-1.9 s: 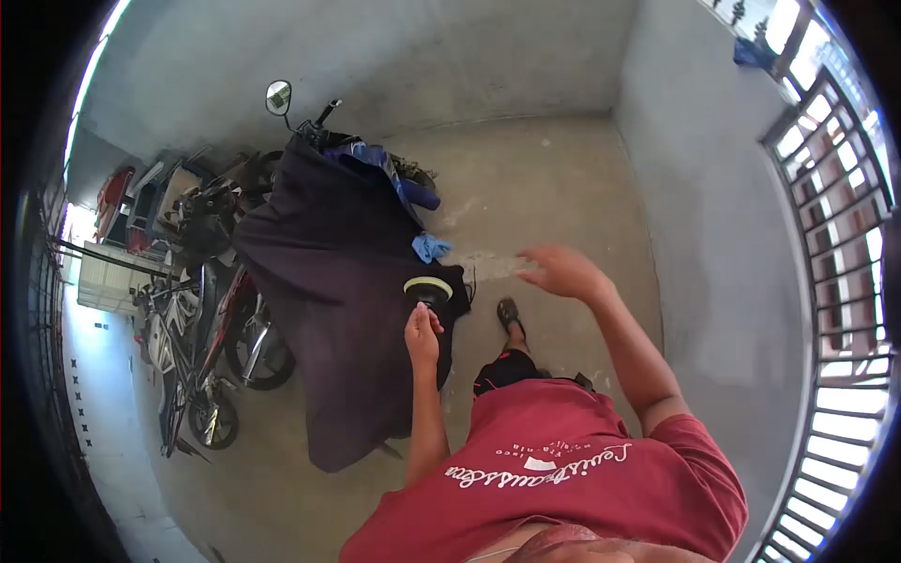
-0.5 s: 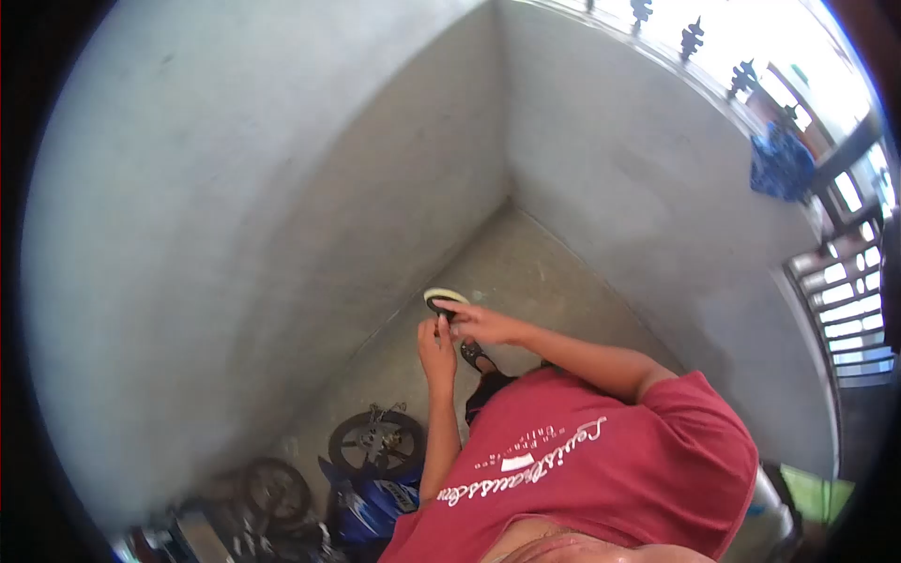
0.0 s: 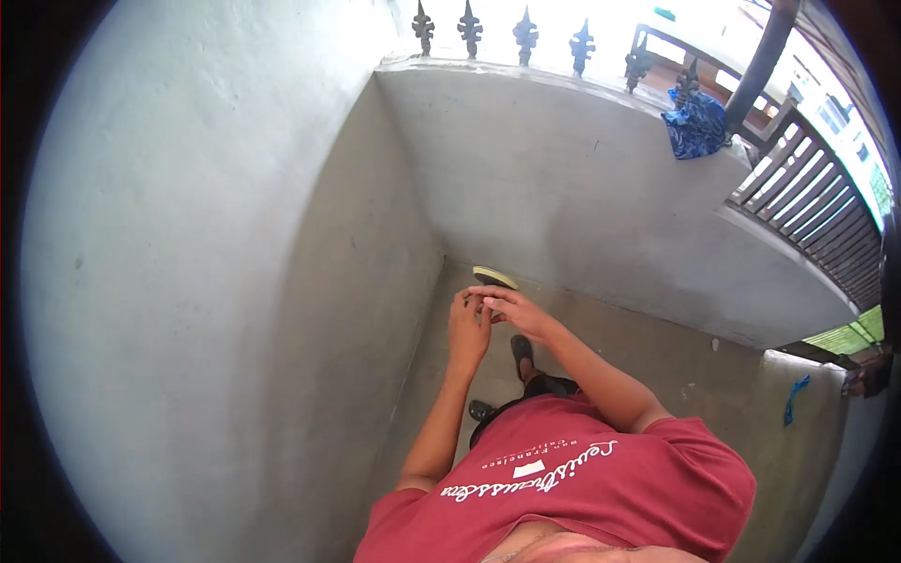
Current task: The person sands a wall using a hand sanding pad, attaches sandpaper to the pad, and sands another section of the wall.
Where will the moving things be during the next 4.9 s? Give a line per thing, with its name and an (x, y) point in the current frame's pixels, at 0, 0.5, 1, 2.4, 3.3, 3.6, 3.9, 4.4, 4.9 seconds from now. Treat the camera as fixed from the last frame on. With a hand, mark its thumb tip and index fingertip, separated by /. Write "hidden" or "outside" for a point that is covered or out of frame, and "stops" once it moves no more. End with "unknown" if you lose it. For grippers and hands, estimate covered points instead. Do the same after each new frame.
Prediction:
round black and yellow sanding pad: (494, 279) (489, 149) (417, 97) (447, 101) (434, 69) (415, 68) (442, 85) (443, 101) (440, 109)
left hand: (486, 307)/(480, 296) (438, 276)/(432, 275) (424, 270)/(419, 276) (413, 259)/(407, 265) (422, 243)/(414, 250) (422, 253)/(415, 260) (417, 260)/(409, 266) stops
right hand: (487, 303)/(471, 293) (482, 160)/(473, 155) (409, 103)/(402, 104) (438, 99)/(433, 107) (426, 65)/(420, 75) (410, 66)/(405, 75) (436, 79)/(428, 88) (433, 96)/(428, 104) (427, 107)/(424, 114)

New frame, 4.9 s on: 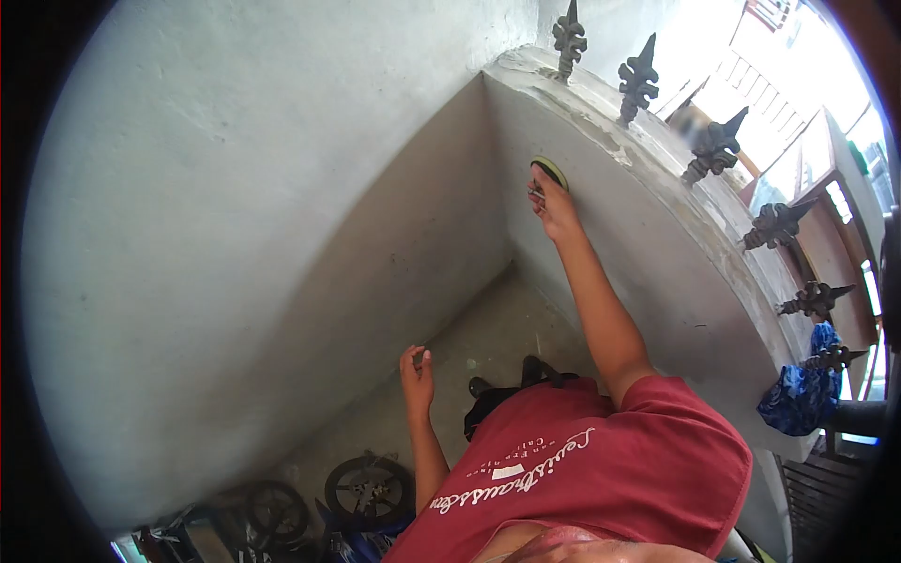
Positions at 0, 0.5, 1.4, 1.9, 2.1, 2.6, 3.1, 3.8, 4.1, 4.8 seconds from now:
round black and yellow sanding pad: (549, 175) (554, 195) (533, 191) (379, 176) (330, 177) (320, 187) (337, 170) (344, 169) (357, 181) (362, 249)
left hand: (428, 353)/(422, 348) (423, 353)/(416, 348) (386, 374)/(380, 370) (321, 394)/(316, 388) (274, 401)/(270, 396) (200, 398)/(190, 400) (200, 394)/(194, 393) stops
right hand: (530, 168)/(529, 167) (538, 191)/(538, 187) (518, 192)/(516, 193) (380, 193)/(395, 203) (330, 194)/(348, 203) (325, 184)/(337, 204) (342, 164)/(350, 183) (351, 165)/(357, 181) (364, 176)/(371, 194) (367, 247)/(375, 257)

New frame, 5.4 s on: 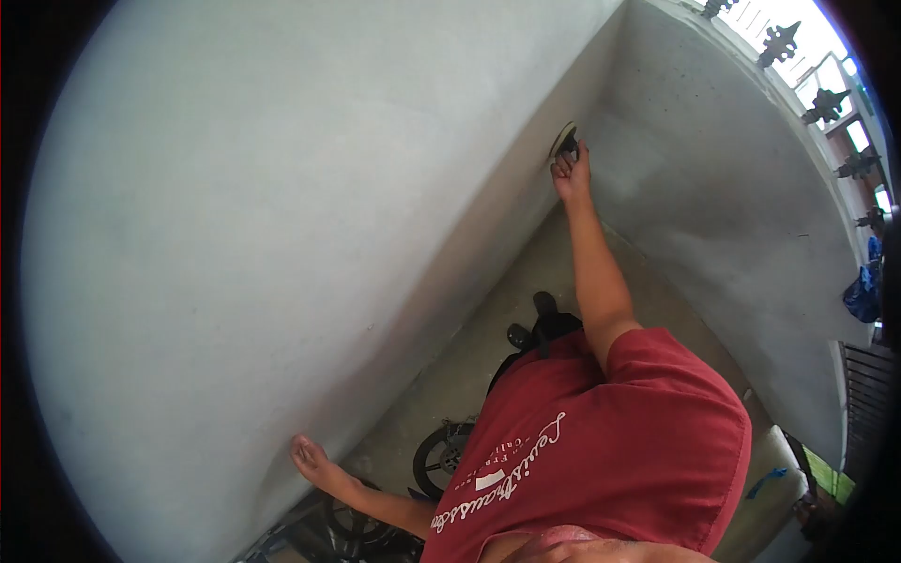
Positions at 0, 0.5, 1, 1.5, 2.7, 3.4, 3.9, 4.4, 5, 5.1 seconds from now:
round black and yellow sanding pad: (565, 139) (567, 138) (568, 138) (565, 142) (531, 183) (522, 198) (515, 204) stops
right hand: (580, 142)/(574, 150) (582, 140)/(579, 149) (580, 143)/(580, 147) (577, 147)/(572, 146) (545, 172)/(536, 193) (532, 193)/(526, 210) (519, 209)/(521, 215) (509, 225)/(514, 217) (510, 221)/(512, 208) (510, 221)/(512, 207)

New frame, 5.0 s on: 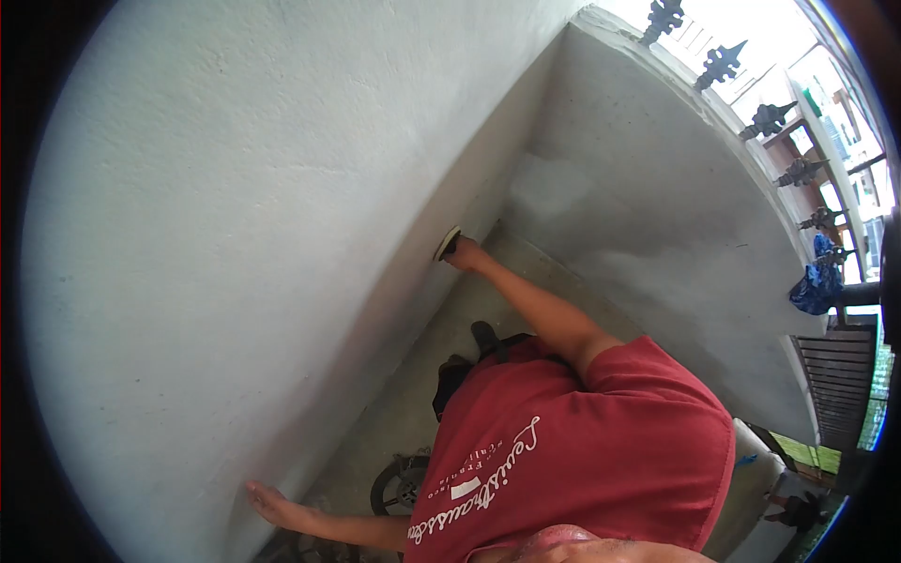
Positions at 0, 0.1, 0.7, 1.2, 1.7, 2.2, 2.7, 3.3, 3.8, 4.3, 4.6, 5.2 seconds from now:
round black and yellow sanding pad: (448, 243) (448, 244) (447, 248) (443, 251) (441, 252) (385, 312) (317, 382) (286, 402) (298, 402) (295, 404) (268, 429) (308, 424)
left hand: (250, 485)/(248, 483) (250, 486)/(248, 483) (252, 486)/(251, 482) (252, 486)/(251, 481) (254, 487)/(253, 482) (259, 489)/(259, 482) (278, 521)/(273, 515) (284, 542)/(279, 537) (281, 547)/(278, 542) (285, 547)/(281, 542) (288, 547)/(285, 542) (295, 542)/(293, 537)
right hand: (441, 257)/(443, 244) (442, 258)/(444, 243) (442, 257)/(442, 245) (439, 268)/(442, 265) (438, 265)/(439, 262) (386, 326)/(391, 330) (316, 393)/(334, 401) (298, 415)/(313, 421) (300, 409)/(322, 414) (297, 409)/(321, 414) (277, 436)/(304, 446) (307, 431)/(324, 435)

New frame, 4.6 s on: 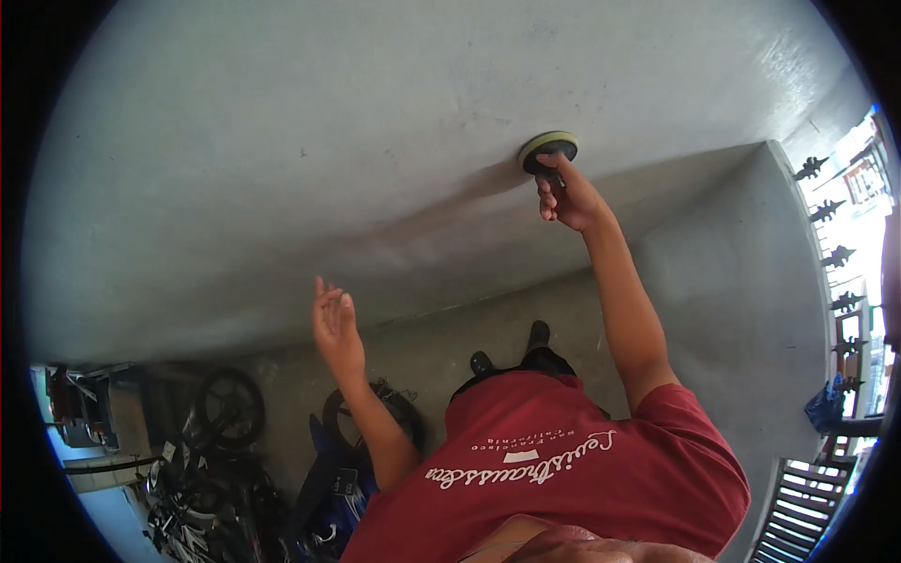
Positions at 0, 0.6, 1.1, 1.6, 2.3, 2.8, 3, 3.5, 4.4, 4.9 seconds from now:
round black and yellow sanding pad: (548, 151) (494, 212) (481, 233) (473, 238) (469, 245) (477, 241) (531, 229) (593, 224) (625, 212) (663, 199)
left hand: (344, 299)/(341, 293) (364, 297)/(360, 294) (350, 310)/(346, 306) (335, 323)/(332, 320) (310, 352)/(309, 350) (352, 326)/(349, 323) (391, 281)/(386, 279) (474, 218)/(465, 218) (477, 198)/(462, 200) (466, 196)/(449, 203)
right hand: (543, 163)/(554, 190) (486, 218)/(493, 234) (473, 242)/(477, 252) (462, 248)/(468, 256) (458, 253)/(462, 260) (466, 250)/(466, 256) (521, 238)/(519, 241) (583, 230)/(581, 233) (622, 218)/(622, 222) (658, 205)/(659, 208)

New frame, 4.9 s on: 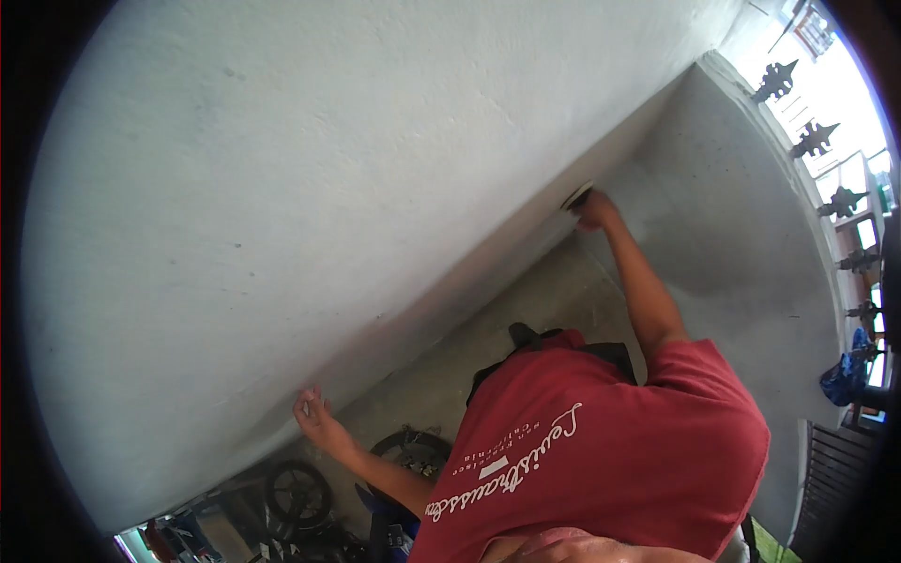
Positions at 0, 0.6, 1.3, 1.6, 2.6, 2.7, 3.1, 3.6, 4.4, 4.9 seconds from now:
round black and yellow sanding pad: (577, 197) (561, 205) (535, 221) (488, 279) (327, 459) (330, 459) (338, 449) (249, 472) (242, 453) (245, 452)
left hand: (306, 395)/(305, 392) (304, 393)/(305, 392) (315, 400)/(311, 396) (328, 406)/(313, 404) (340, 473)/(328, 460) (343, 472)/(330, 458) (344, 465)/(335, 451) (251, 474)/(256, 472) (238, 462)/(249, 456) (242, 459)/(250, 454)
right hand: (573, 209)/(577, 210) (562, 220)/(568, 224) (533, 237)/(541, 239) (480, 296)/(489, 301) (328, 476)/(320, 461) (331, 478)/(323, 461) (357, 474)/(353, 453) (525, 404)/(537, 400) (503, 400)/(514, 395) (495, 389)/(507, 386)

